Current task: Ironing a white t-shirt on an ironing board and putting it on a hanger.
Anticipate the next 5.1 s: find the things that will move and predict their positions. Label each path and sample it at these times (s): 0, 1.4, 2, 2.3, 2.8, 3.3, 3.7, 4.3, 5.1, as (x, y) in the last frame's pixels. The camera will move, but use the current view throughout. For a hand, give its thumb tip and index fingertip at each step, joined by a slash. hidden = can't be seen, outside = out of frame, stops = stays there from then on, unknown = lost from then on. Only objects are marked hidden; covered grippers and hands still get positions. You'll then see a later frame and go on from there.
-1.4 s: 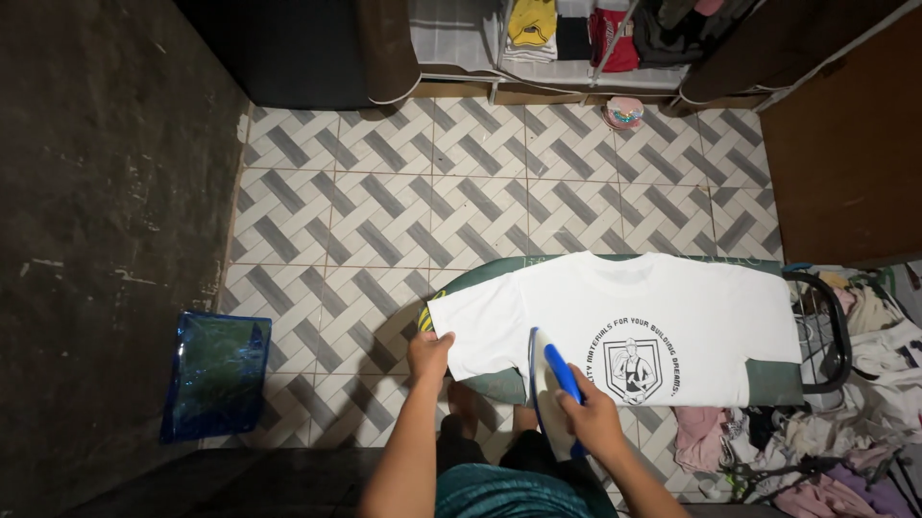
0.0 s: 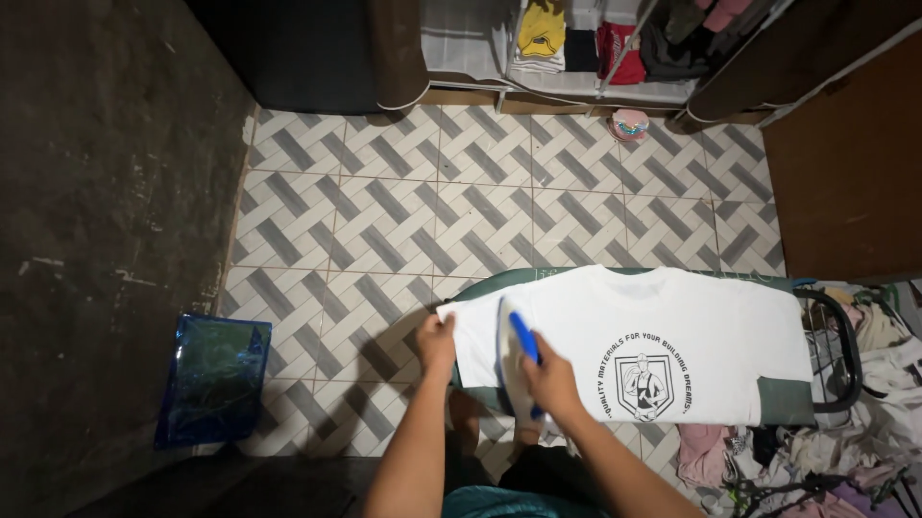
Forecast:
blue and white iron: (519, 363) (490, 374) (472, 335) (480, 381) (502, 338) (497, 325) (469, 334) (547, 354) (568, 387)
left hand: (454, 316)/(453, 320) (424, 387)/(424, 380) (413, 377)/(416, 371) (387, 355)/(390, 351) (442, 303)/(438, 304) (421, 317)/(421, 317) (417, 381)/(419, 378) (468, 375)/(457, 340) (488, 384)/(462, 316)
right hand: (523, 355)/(530, 328) (489, 370)/(495, 337) (471, 327)/(478, 302) (480, 378)/(478, 342) (505, 340)/(504, 313) (503, 328)/(508, 300) (476, 334)/(482, 303) (554, 358)/(559, 330) (574, 392)/(582, 362)

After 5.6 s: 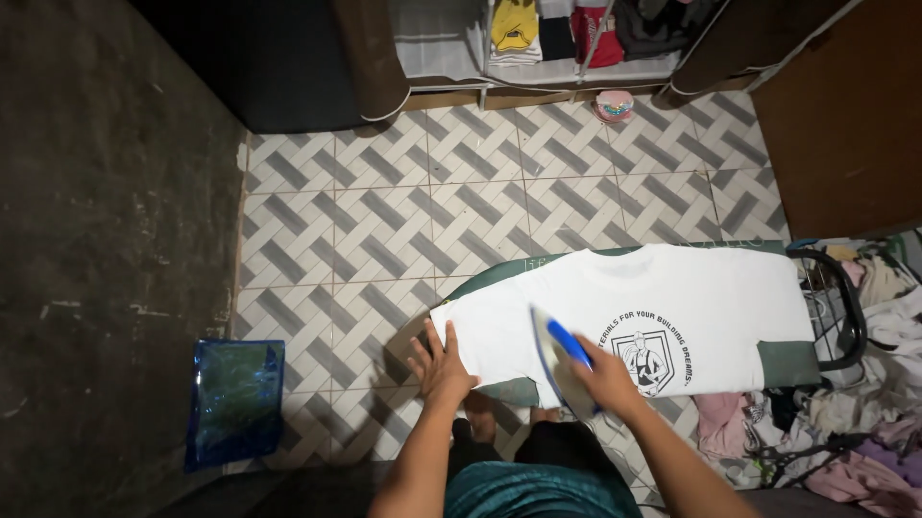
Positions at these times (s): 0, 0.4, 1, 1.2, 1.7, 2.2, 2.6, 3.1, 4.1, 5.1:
blue and white iron: (563, 360) (556, 305) (568, 322) (570, 297) (611, 324) (623, 352) (683, 323) (704, 295) (734, 345) (789, 296)
left hand: (480, 384)/(446, 321) (464, 366)/(484, 328) (496, 372)/(512, 337) (497, 377)/(516, 340) (511, 373)/(519, 338) (549, 362)/(537, 342) (556, 369)/(539, 345) (612, 366)/(604, 340) (655, 372)/(655, 342) (658, 379)/(662, 352)
right hand: (570, 361)/(574, 335) (557, 297)/(560, 281) (562, 309)/(573, 295) (573, 289)/(575, 271) (613, 321)/(623, 300) (620, 350)/(632, 326) (681, 319)/(682, 307) (704, 287)/(700, 276) (739, 341)/(732, 321) (798, 283)/(794, 270)

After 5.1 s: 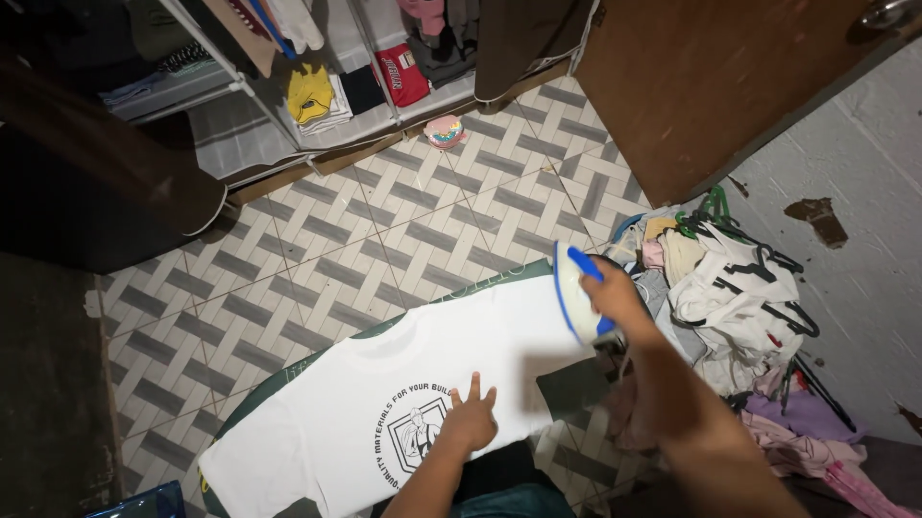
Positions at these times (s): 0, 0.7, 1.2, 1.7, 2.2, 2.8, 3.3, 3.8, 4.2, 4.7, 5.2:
blue and white iron: (581, 292) (600, 305) stops
white printed t-shirt: (415, 400) (415, 400) (426, 394) (428, 365) (410, 347) (429, 377) (418, 382) (417, 381) (412, 389) stops
left hand: (485, 421)/(493, 386) (379, 427)/(359, 412) (301, 445)/(291, 453) (281, 361)/(267, 362) (261, 364)/(247, 353) (347, 400)/(344, 402) (347, 440)/(346, 447) (329, 462)/(334, 469) (336, 493)/(340, 489) (319, 491)/(318, 495) (308, 500)/(308, 498)
right hand: (582, 277)/(582, 262) (579, 319)/(583, 318) (552, 331)/(560, 330) (547, 250)/(553, 257) (549, 249)/(534, 241) (532, 336)/(545, 332) (534, 375)/(544, 372) (570, 362)/(572, 363) (551, 391)/(556, 394) (546, 411)/(559, 408) (563, 400)/(567, 401)

